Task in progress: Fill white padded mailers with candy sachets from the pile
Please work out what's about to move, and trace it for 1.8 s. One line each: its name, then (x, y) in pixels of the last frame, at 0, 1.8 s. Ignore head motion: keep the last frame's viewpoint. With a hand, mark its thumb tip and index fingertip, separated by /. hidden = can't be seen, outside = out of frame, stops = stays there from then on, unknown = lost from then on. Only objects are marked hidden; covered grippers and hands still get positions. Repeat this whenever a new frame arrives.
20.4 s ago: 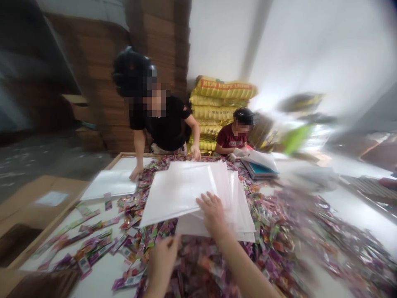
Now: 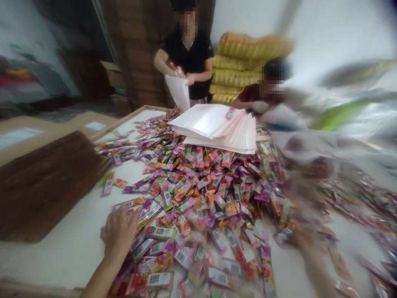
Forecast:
white padded mailer: (200, 119) (127, 228)
left hand: (140, 210)/(130, 203) (161, 231)/(166, 227)

